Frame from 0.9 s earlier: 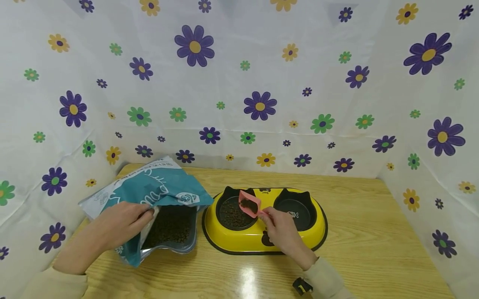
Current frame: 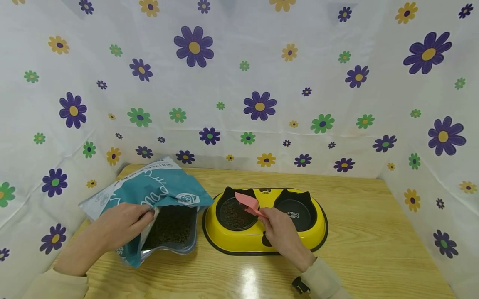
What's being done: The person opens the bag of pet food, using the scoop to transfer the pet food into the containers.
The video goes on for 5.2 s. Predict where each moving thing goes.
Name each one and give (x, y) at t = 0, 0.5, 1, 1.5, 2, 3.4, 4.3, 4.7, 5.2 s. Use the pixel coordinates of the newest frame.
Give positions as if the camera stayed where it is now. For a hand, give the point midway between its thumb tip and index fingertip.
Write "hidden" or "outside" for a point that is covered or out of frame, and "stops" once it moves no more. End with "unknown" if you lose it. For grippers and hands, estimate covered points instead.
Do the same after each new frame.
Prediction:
pink plastic scoop: (249, 204) (249, 205) (236, 218) (214, 236) (198, 238) (184, 229) (177, 234) (179, 229) (183, 233)
right hand: (251, 215) (251, 214) (243, 226) (226, 240) (204, 245) (187, 235) (184, 234) (189, 232) (198, 235)

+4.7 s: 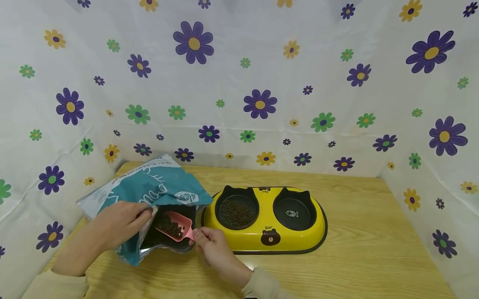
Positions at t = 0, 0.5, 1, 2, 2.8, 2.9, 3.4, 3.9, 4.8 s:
pink plastic scoop: (177, 228) (182, 231) (205, 230) (248, 210) (248, 209) stops
right hand: (188, 231) (196, 234) (218, 232) (252, 216) (249, 215) (249, 214) (250, 215) stops

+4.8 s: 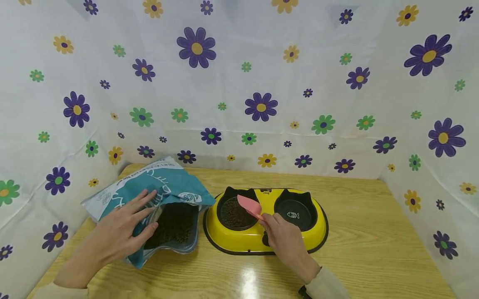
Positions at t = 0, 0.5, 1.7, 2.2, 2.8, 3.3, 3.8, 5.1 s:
pink plastic scoop: (251, 208) (257, 206) (193, 236) (187, 230) (184, 237) (180, 237) (177, 236) (213, 228)
right hand: (253, 220) (257, 214) (197, 243) (189, 239) (186, 239) (185, 239) (183, 239) (223, 232)

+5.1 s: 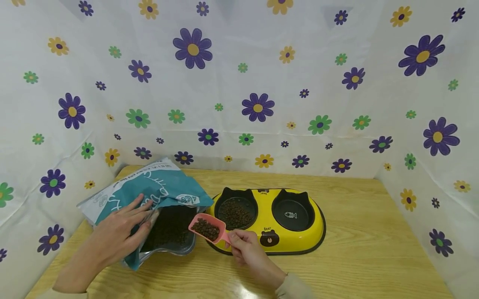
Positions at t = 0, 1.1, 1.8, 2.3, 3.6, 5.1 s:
pink plastic scoop: (210, 229) (222, 226) (237, 218) (241, 216) (239, 214) (245, 206)
right hand: (221, 233) (229, 230) (239, 224) (245, 223) (243, 223) (247, 221)

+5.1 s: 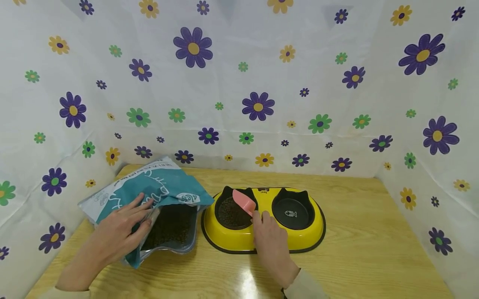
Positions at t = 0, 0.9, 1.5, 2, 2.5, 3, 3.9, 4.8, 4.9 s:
pink plastic scoop: (245, 204) (194, 241) (181, 222) (180, 225) (180, 233) (176, 236) (185, 233) (200, 227) (203, 225)
right hand: (247, 220) (204, 247) (188, 230) (185, 234) (183, 236) (182, 236) (194, 235) (214, 234) (217, 232)

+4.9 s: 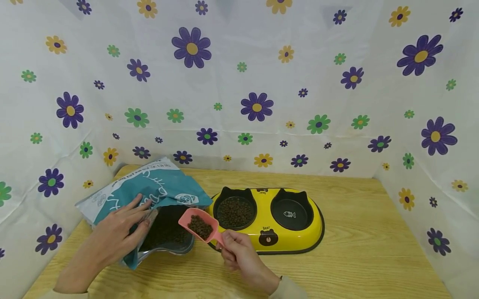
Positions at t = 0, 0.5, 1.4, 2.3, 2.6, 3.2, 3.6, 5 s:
pink plastic scoop: (201, 226) (235, 213) (248, 208) (244, 205) (245, 204) (250, 218) (240, 210) (246, 196)
right hand: (215, 233) (238, 223) (246, 215) (245, 214) (248, 213) (254, 219) (245, 212) (251, 199)

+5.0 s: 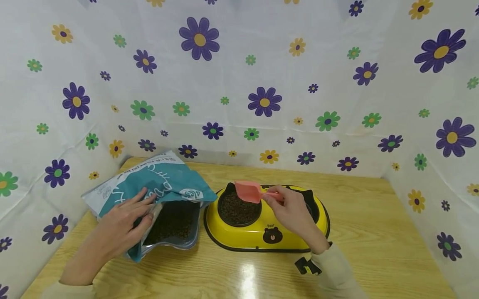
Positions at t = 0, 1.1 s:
pink plastic scoop: (251, 193) (181, 231)
right hand: (256, 196) (194, 236)

